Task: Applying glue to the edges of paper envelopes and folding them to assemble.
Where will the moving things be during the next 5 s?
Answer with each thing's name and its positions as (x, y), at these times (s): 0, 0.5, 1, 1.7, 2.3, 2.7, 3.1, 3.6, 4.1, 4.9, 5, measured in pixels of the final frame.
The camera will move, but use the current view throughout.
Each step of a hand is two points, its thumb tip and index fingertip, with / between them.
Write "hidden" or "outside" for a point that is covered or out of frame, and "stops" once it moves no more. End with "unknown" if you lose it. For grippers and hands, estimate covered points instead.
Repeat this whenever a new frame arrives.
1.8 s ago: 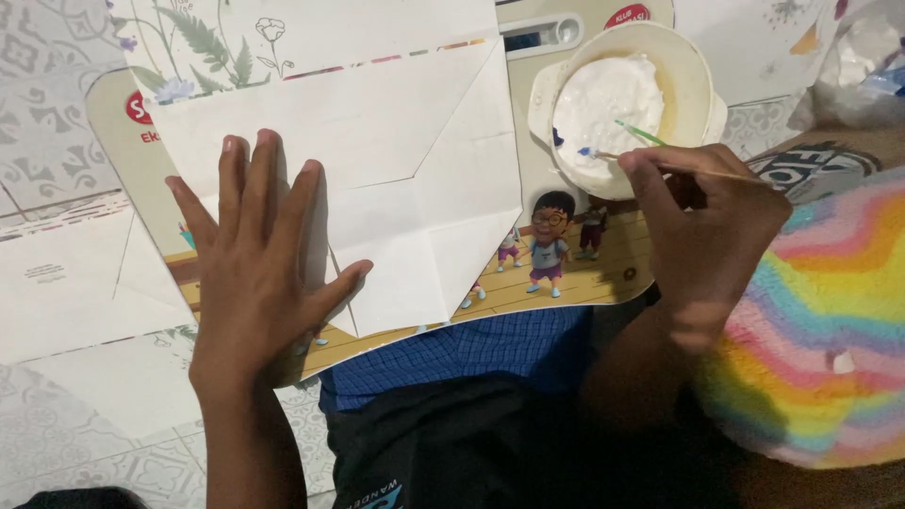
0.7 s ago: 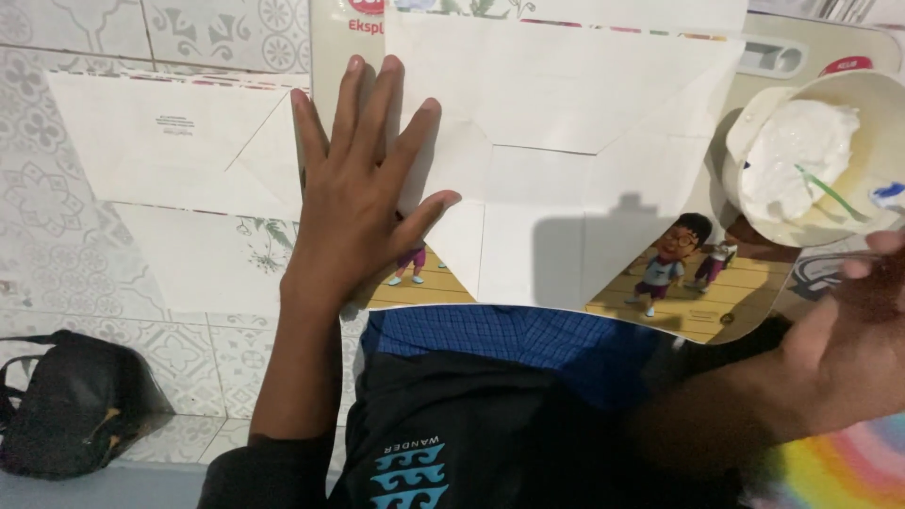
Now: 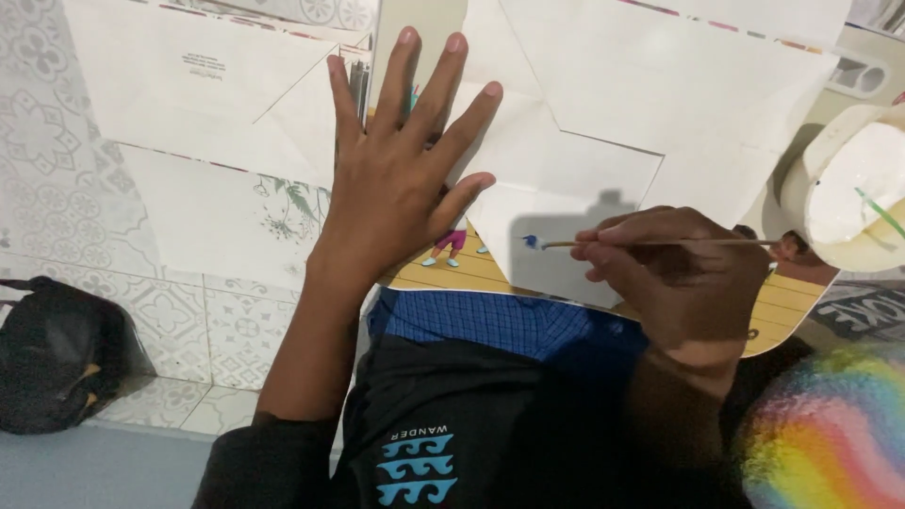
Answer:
thin wooden brush with blue tip: (652, 242) (599, 223) (609, 239) (569, 225) (567, 217) (567, 219) (565, 217) (562, 220) (558, 217) (544, 223) (550, 227)
left hand: (498, 169)/(499, 88) (468, 149)/(488, 87) (466, 169)/(488, 100) stops
right hand: (587, 256)/(611, 240) (547, 240)/(559, 220) (550, 246)/(570, 226) (521, 224)/(535, 209) (519, 219)/(527, 204) (517, 219)/(528, 206) (515, 219)/(525, 205) (515, 219)/(524, 210) (515, 217)/(522, 205) (508, 225)/(508, 207) (513, 228)/(514, 215)

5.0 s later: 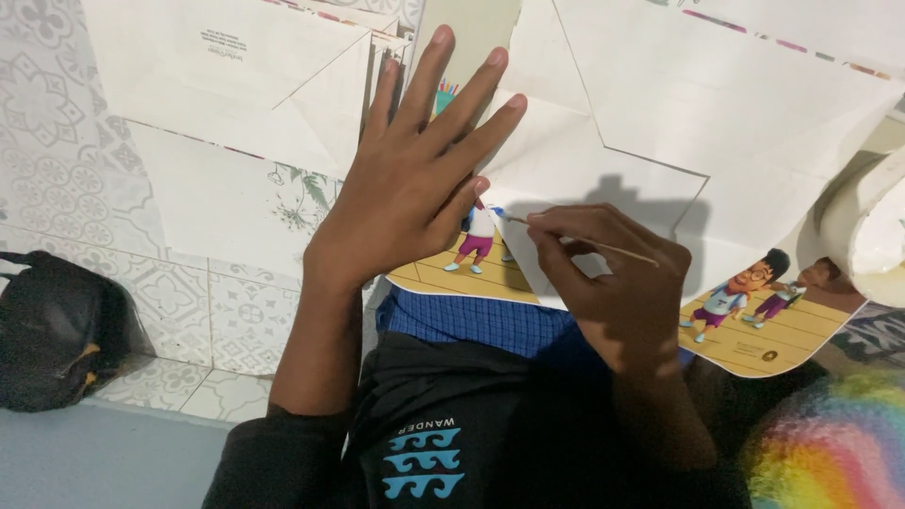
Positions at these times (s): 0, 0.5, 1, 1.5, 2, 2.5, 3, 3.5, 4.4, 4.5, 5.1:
thin wooden brush with blue tip: (577, 238) (585, 241) (577, 231) (579, 228) (586, 229) (589, 229) (603, 238) (599, 240) (586, 222) stops
left hand: (492, 170)/(522, 103) (491, 170)/(521, 104) (488, 169)/(520, 104) (485, 167)/(520, 104) (484, 170)/(517, 105) (485, 175)/(517, 105) (480, 191)/(519, 105) (483, 188)/(519, 105) stops
right hand: (537, 235)/(541, 223) (546, 237)/(550, 225) (540, 227)/(543, 219) (540, 230)/(540, 215) (539, 230)/(544, 215) (544, 232)/(550, 223) (555, 245)/(559, 234) (557, 253)/(557, 240) (550, 232)/(552, 225) (546, 236)/(549, 226) (549, 242)/(551, 227)

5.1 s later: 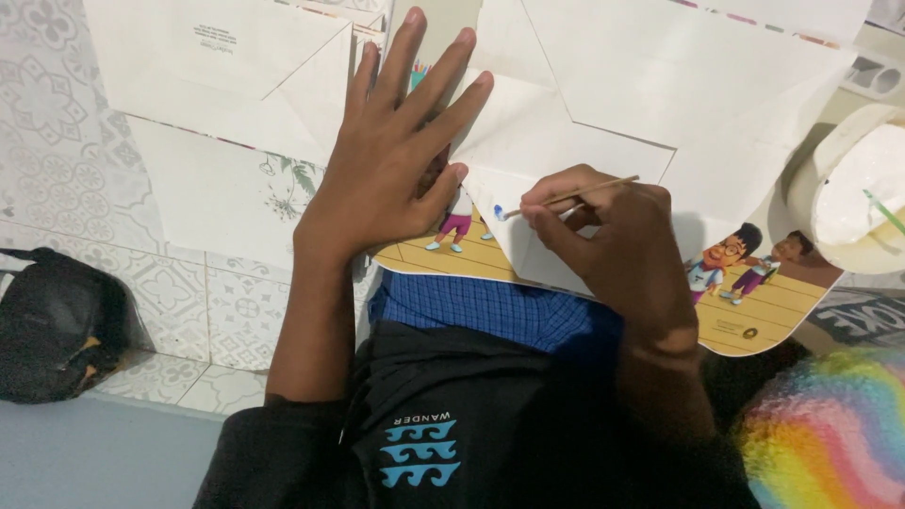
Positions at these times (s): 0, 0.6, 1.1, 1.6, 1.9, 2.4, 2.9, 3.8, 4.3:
thin wooden brush with blue tip: (568, 195) (561, 202) (573, 202) (568, 199) (579, 219) (572, 222) (580, 204) (577, 223) (581, 212)
right hand: (529, 215)/(530, 200) (526, 220)/(526, 216) (537, 218)/(537, 212) (533, 217)/(532, 210) (542, 239)/(543, 231) (542, 240)/(543, 231) (539, 224)/(548, 209) (547, 242)/(546, 227) (543, 236)/(545, 220)

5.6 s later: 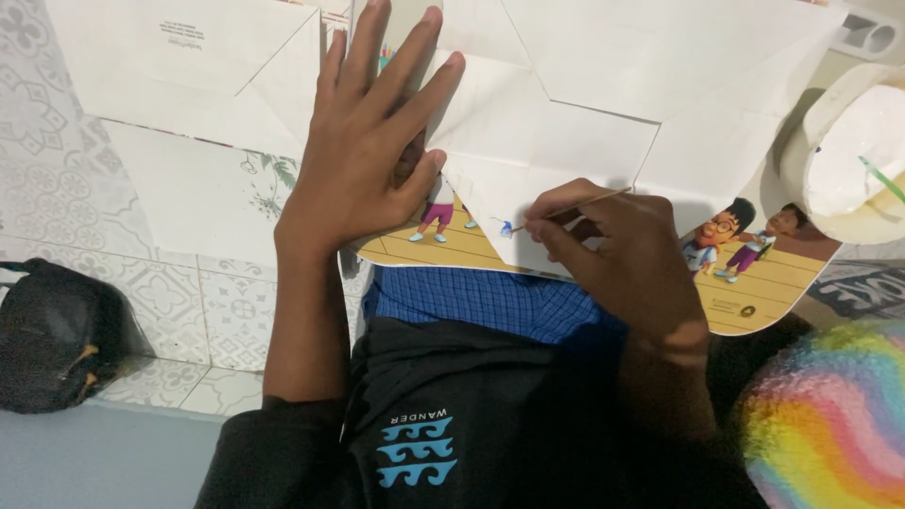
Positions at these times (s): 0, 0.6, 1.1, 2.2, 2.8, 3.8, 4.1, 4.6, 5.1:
thin wooden brush with blue tip: (568, 209) (573, 219) (557, 214) (560, 209) (541, 179) (524, 172) (529, 178) (522, 163) (528, 158)
right hand: (533, 231)/(534, 218) (541, 232)/(538, 220) (527, 224)/(524, 221) (530, 224)/(531, 217) (504, 191)/(505, 189) (485, 186)/(485, 180) (494, 190)/(496, 191) (489, 178)/(493, 196) (495, 175)/(497, 180)

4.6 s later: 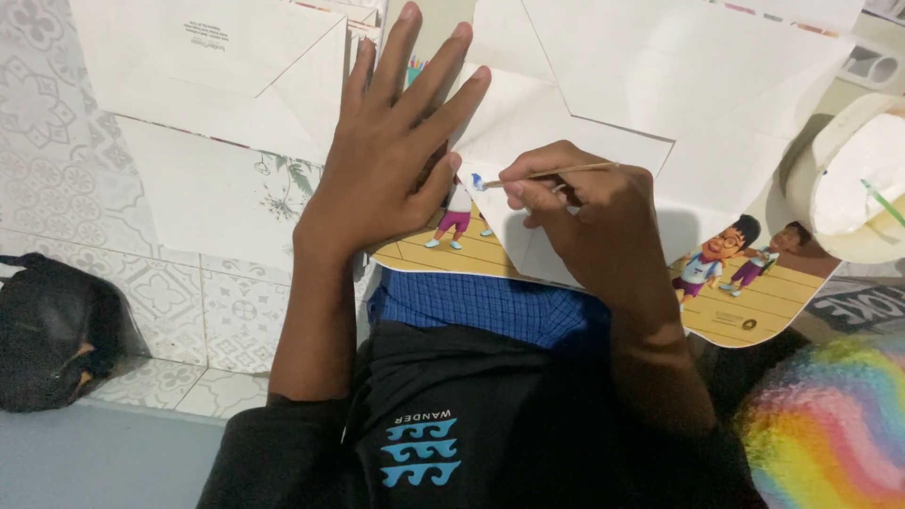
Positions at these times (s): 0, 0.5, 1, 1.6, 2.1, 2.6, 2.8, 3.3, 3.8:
thin wooden brush with blue tip: (547, 174) (553, 169) (578, 181) (577, 198) (572, 202) (572, 201) (578, 217) (571, 202) (562, 176)
right hand: (514, 187)/(518, 204) (520, 184)/(522, 189) (532, 200)/(538, 189) (539, 220)/(543, 210) (539, 223)/(539, 221) (539, 221)/(545, 229) (549, 236)/(545, 232) (542, 225)/(542, 221) (525, 193)/(532, 200)

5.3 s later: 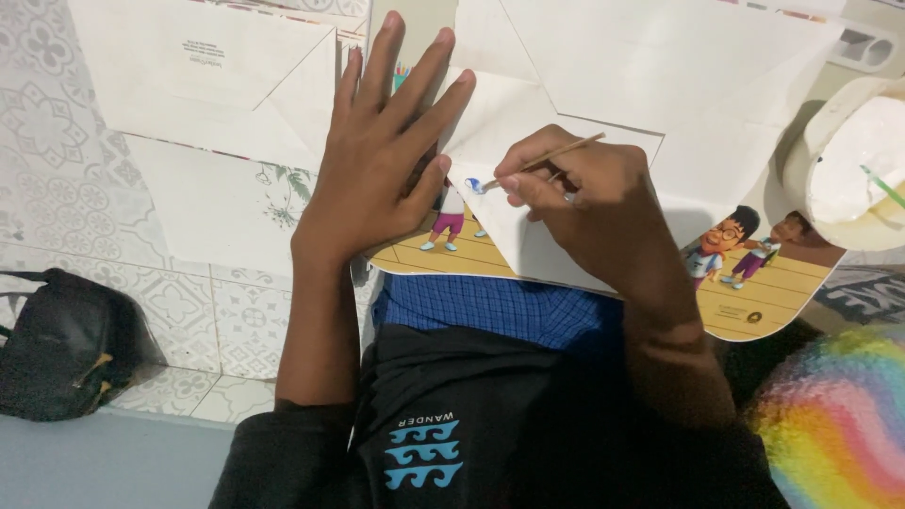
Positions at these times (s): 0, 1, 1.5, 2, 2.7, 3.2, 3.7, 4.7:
thin wooden brush with blue tip: (539, 161) (567, 211) (555, 208) (859, 223) outside outside outside (566, 170)
right hand: (504, 182)/(508, 175) (541, 232)/(537, 228) (531, 230)/(527, 229) (864, 252)/(859, 243) outside outside outside (523, 189)/(527, 176)

